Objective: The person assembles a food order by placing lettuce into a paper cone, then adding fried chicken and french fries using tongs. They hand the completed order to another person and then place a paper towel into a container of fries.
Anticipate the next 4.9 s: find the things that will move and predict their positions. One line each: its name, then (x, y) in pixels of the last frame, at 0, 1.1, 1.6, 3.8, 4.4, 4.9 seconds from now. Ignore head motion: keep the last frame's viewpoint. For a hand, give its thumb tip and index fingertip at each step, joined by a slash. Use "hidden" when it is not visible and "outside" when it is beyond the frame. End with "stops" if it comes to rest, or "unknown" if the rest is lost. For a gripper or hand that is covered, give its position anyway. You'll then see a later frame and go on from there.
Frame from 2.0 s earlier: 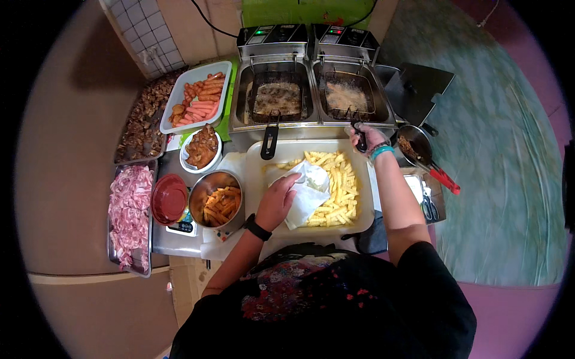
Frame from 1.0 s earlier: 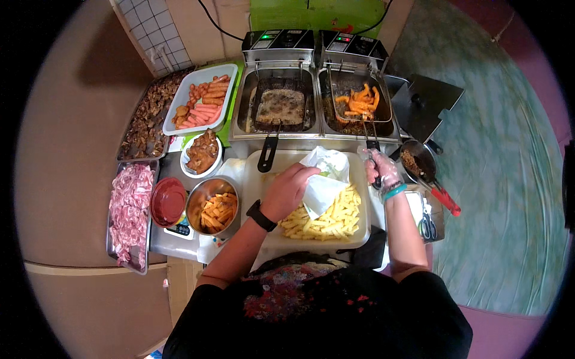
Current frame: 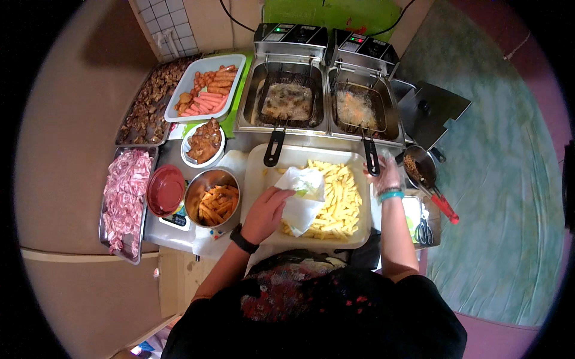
white paper bag with lettuce: (302, 197) (294, 206) (297, 199) (292, 209) stops
left hand: (283, 203)/(292, 192) (281, 214)/(295, 203) (289, 203)/(293, 182) (271, 214)/(272, 203) stops
right hand: (389, 156)/(375, 157) (361, 206)/(358, 202) (362, 209)/(360, 204) (341, 225)/(345, 208) stops

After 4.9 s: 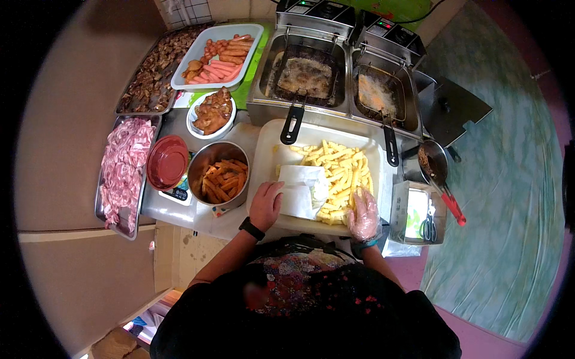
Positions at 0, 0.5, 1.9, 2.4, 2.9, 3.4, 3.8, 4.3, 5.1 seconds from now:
right hand: (353, 211)/(358, 193) (353, 210)/(357, 193) (353, 210)/(357, 193) (354, 211)/(358, 194) (354, 210)/(359, 194) (354, 210)/(358, 192) (354, 210)/(359, 193) (353, 210)/(358, 192) (393, 144)/(388, 147)

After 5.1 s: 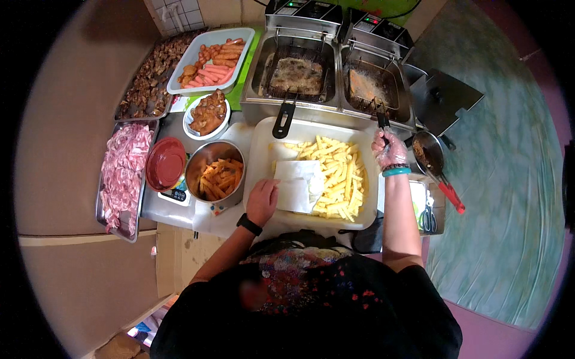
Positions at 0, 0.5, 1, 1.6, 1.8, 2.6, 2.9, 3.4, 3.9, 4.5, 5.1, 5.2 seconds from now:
left hand: (276, 190)/(278, 182) (276, 191)/(278, 184) (275, 190)/(277, 183) (272, 192)/(274, 184) (279, 184)/(280, 174) (336, 352)/(353, 351) outside outside outside outside stops
right hand: (386, 136)/(381, 139) (390, 143)/(387, 144) (405, 147)/(389, 145) (366, 229)/(366, 221) (358, 249)/(358, 240) outside/(367, 353) outside outside outside outside stops

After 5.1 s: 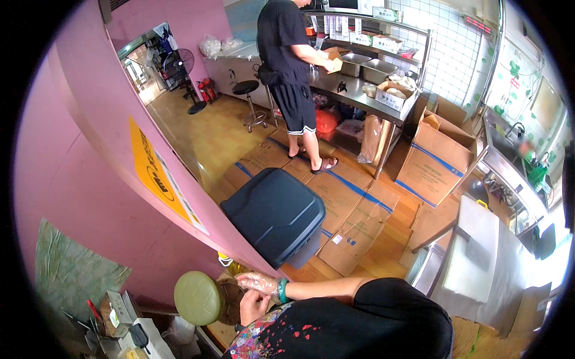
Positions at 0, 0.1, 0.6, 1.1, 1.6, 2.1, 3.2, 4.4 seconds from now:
left hand: (269, 297)/(262, 298) (270, 297)/(263, 298) (270, 298)/(263, 299) (272, 299)/(266, 299) (271, 300)/(265, 300) (271, 298)/(264, 299) (267, 295)/(261, 295) (231, 324)/(230, 323)
right hand: (243, 283)/(236, 279) (244, 282)/(236, 279) (244, 284)/(238, 279) (247, 283)/(241, 278) (248, 284)/(242, 278) (247, 284)/(241, 279) (250, 282)/(244, 278) (210, 306)/(210, 293)

